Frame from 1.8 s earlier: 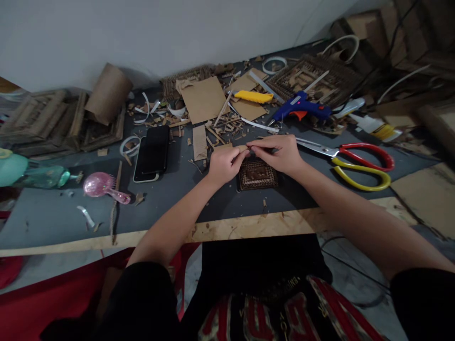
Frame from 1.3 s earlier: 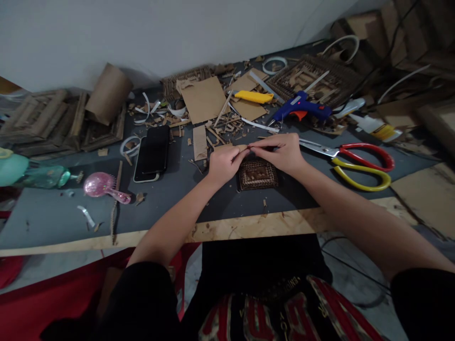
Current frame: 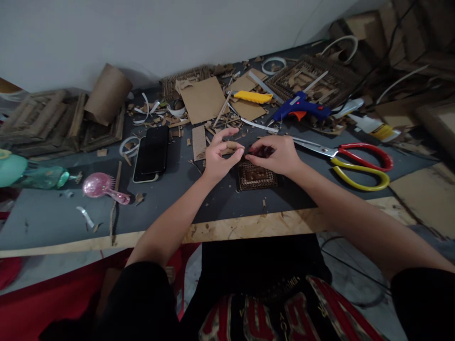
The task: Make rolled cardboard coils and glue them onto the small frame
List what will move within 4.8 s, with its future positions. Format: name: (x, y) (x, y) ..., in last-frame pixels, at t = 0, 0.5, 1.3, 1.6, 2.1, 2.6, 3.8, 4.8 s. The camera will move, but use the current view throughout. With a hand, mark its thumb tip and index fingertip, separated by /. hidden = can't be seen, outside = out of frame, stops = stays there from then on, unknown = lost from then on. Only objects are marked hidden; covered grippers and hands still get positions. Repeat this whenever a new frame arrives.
small rolled cardboard strip: (243, 149) (247, 151) (249, 147) (248, 148) (250, 155) stops
left hand: (242, 148)/(242, 148) (247, 150)/(247, 151) (245, 149)/(241, 147) (245, 151)/(240, 148) (249, 157)/(245, 154) (247, 152)/(249, 147) (251, 158)/(249, 153) (248, 153)/(245, 150)
right hand: (246, 157)/(249, 154) (244, 160)/(238, 157) (248, 150)/(256, 158) (249, 150)/(256, 156) (245, 159)/(248, 158) stops

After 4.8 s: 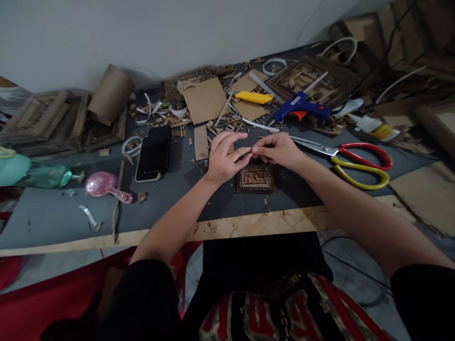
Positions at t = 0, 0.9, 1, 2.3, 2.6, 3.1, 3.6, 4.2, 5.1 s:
blue hot glue gun: (299, 104) (299, 104) (299, 104) (299, 104) (296, 105) (299, 96) (279, 109) (278, 109) (295, 102)
small rolled cardboard strip: (252, 152) (252, 152) (252, 152) (251, 151) (250, 148) (246, 143) stops
left hand: (250, 152)/(246, 149) (249, 156)/(248, 153) (249, 155)/(248, 151) (246, 151)/(245, 149) (246, 147)/(243, 146) (244, 144)/(240, 143) stops
right hand: (248, 152)/(250, 155) (247, 157)/(250, 157) (247, 155)/(250, 156) (271, 128)/(271, 130) (295, 117)/(307, 101) (290, 110)/(299, 86) (276, 121)/(280, 100) (279, 123)/(278, 102) (289, 112)/(299, 89)

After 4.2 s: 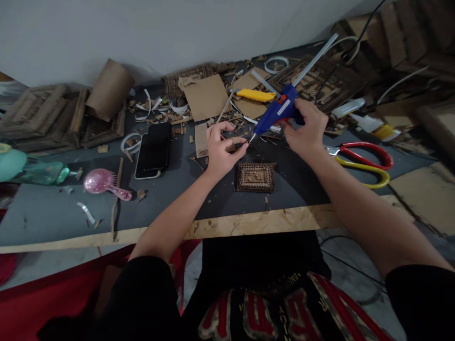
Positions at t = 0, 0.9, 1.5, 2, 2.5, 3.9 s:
blue hot glue gun: (280, 107) (297, 100) stops
small rolled cardboard strip: (247, 142) (249, 142) (252, 143) (254, 145) stops
left hand: (246, 142)/(242, 140) (247, 143)/(242, 141) (250, 144)/(248, 140) (251, 148)/(247, 143) (250, 150)/(249, 144) (251, 151)/(249, 147)
right hand: (280, 122)/(281, 101) (291, 111)/(301, 88) (251, 144)/(251, 149) (254, 147)/(251, 149) (251, 148)/(250, 149) (251, 150)/(252, 152)

